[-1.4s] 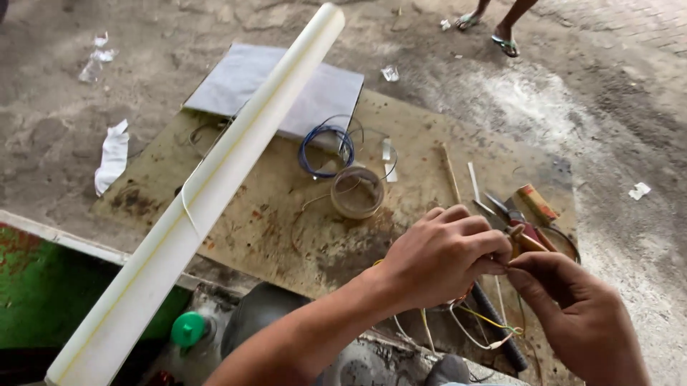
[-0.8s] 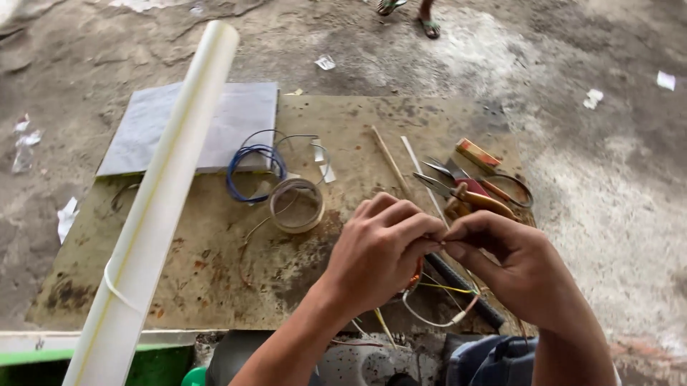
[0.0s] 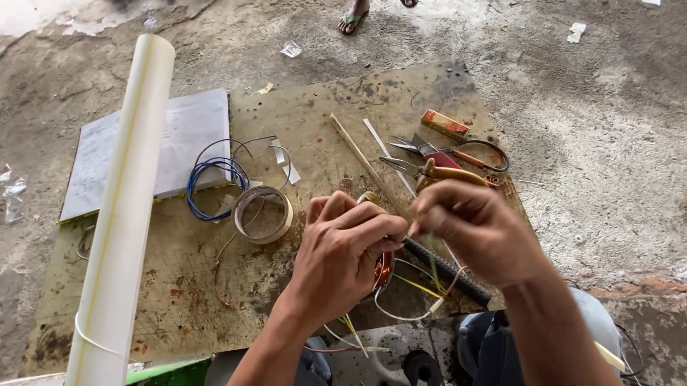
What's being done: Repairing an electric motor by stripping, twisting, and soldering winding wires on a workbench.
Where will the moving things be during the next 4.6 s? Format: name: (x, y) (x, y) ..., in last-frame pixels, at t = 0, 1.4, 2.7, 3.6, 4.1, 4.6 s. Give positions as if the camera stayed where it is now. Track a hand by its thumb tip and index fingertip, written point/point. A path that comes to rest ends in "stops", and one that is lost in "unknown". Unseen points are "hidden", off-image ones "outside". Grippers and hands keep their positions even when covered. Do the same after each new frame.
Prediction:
red utility knife: (439, 159) (439, 159) (466, 185) (429, 246) stops
left hand: (396, 232)/(404, 232) (335, 209)/(344, 207) (372, 231)/(376, 225) (401, 239)/(403, 227) (402, 234)/(398, 226) (399, 232)/(397, 230)
right hand: (427, 225)/(417, 227) (426, 230)/(423, 202) (432, 178)/(445, 160) (426, 248)/(415, 218) (423, 255)/(414, 226) (431, 244)/(408, 230)

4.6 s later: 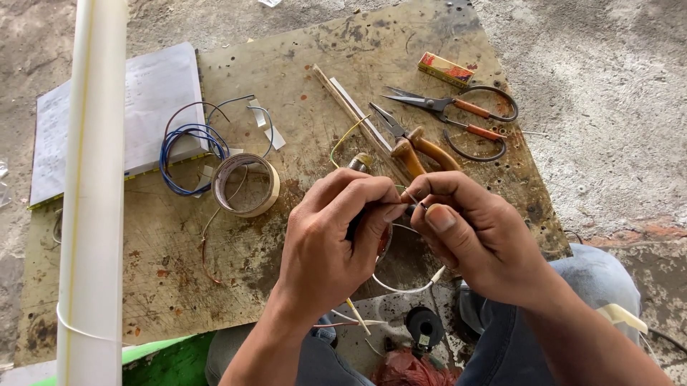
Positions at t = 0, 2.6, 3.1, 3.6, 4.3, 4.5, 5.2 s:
red utility knife: (429, 214) (467, 185) stops
orange-handled scissors: (458, 113) (458, 113) (458, 113) (458, 113) (458, 113) (455, 107) (507, 96)
thin white sleeved wire: hidden (427, 237) (394, 194) (381, 199) (350, 224) (328, 199) (351, 203)
left hand: (397, 201)/(394, 198) (277, 185)/(277, 179) (291, 191)/(287, 175) (366, 225)/(361, 187) (359, 241)/(350, 215) (336, 224)/(338, 193) (351, 228)/(353, 201)

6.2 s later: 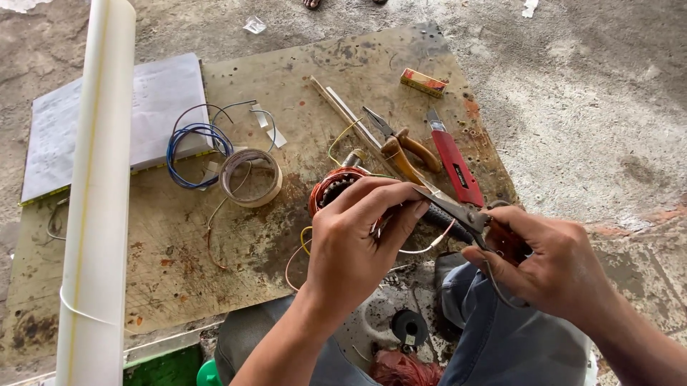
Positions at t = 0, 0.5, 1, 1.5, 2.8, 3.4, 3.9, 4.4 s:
orange-handled scissors: (480, 228) (474, 229) (474, 225) (457, 114) (420, 117) stops
thin white sleeved wire: (432, 194) (435, 193) (426, 200) (357, 159) (454, 137) (451, 132) (443, 142) (432, 152)
left hand: (423, 208)/(422, 192) (429, 209)/(433, 197) (423, 209)/(424, 195) (348, 167)/(352, 152) (382, 168)/(386, 156) (384, 171)/(387, 160) (391, 177)/(386, 155) (388, 185)/(383, 150)
right hand: (471, 259)/(481, 228) (460, 258)/(467, 229) (462, 256)/(480, 247) (455, 134)/(465, 128) (415, 147)/(418, 136) (417, 148)/(415, 144) (408, 163)/(415, 156) (396, 170)/(402, 165)

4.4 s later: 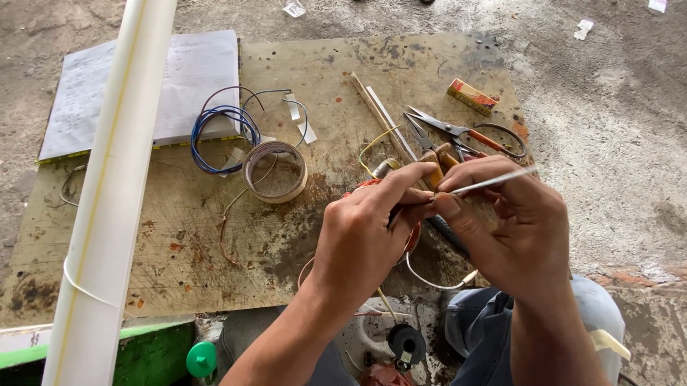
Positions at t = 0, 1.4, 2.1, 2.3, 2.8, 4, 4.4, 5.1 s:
thin white sleeved wire: (488, 182) (429, 190) (441, 194) (440, 195) (442, 197) (435, 195) (432, 198) (441, 193)
left hand: (427, 208)/(432, 171) (433, 203)/(432, 181) (440, 211)/(430, 190) (438, 209)/(434, 189) (434, 213)/(428, 195) (407, 211)/(412, 196) (411, 215)/(411, 210) (422, 212)/(421, 207)
right hand: (443, 196)/(450, 192) (419, 216)/(422, 207) (449, 195)/(449, 180) (449, 193)/(454, 182) (460, 194)/(458, 177) (456, 177)/(455, 177) (455, 178)/(449, 177) (493, 165)/(454, 154)

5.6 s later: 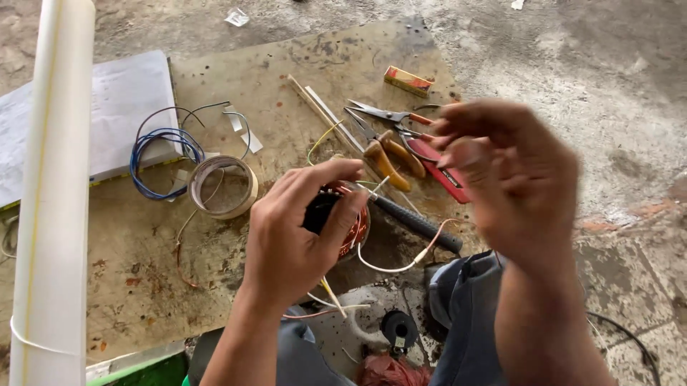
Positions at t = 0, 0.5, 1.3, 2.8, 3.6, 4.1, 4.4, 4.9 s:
orange-handled scissors: (403, 118) (403, 118) (403, 118) (412, 121) (474, 253) (440, 257) stops
yellow lead wire: (319, 142) (319, 142) (319, 142) (349, 305) (392, 272) (384, 268) (388, 275) (389, 272)
left hand: (364, 196)/(358, 167) (341, 188)/(341, 169) (302, 170)/(309, 158) (322, 233)/(340, 222) (375, 234)/(390, 220) (392, 246)/(396, 231) (398, 251)/(401, 236) (401, 249)/(401, 232)
right hand: (455, 145)/(450, 127) (480, 231)/(473, 203) (367, 184)/(372, 175) (433, 138)/(430, 114) (443, 245)/(454, 220) (414, 274)/(437, 243) (415, 278)/(430, 249) (416, 277)/(428, 250)

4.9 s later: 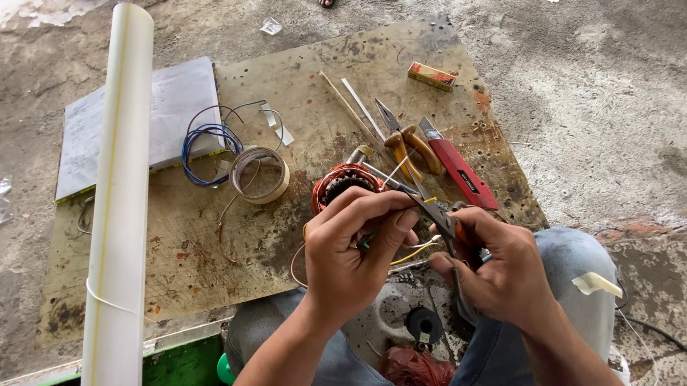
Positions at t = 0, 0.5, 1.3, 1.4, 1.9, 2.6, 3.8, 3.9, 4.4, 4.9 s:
red utility knife: (459, 168) (459, 168) (459, 168) (459, 168) (459, 168) (472, 128) (429, 183) stops
orange-handled scissors: (453, 234) (452, 228) (467, 229) (510, 195) (479, 112) stops
yellow lead wire: (408, 256) (407, 279) (405, 278) (417, 278) (341, 351) (385, 228) (420, 197) (422, 197) (411, 267) (406, 258)
left hand: (412, 217)/(412, 202) (396, 208)/(400, 196) (432, 220)/(398, 252) (438, 221)/(391, 264) (374, 211)/(344, 232) (350, 204)/(359, 187) (416, 204)/(413, 194) stops
right hand: (432, 257)/(444, 232) (427, 257)/(451, 218) (462, 241)/(453, 230) (493, 216)/(471, 218) (471, 131)/(500, 125) (458, 156)/(467, 120) (443, 216)/(431, 193) (446, 212)/(429, 192) (447, 218)/(432, 195) (447, 219)/(431, 190)

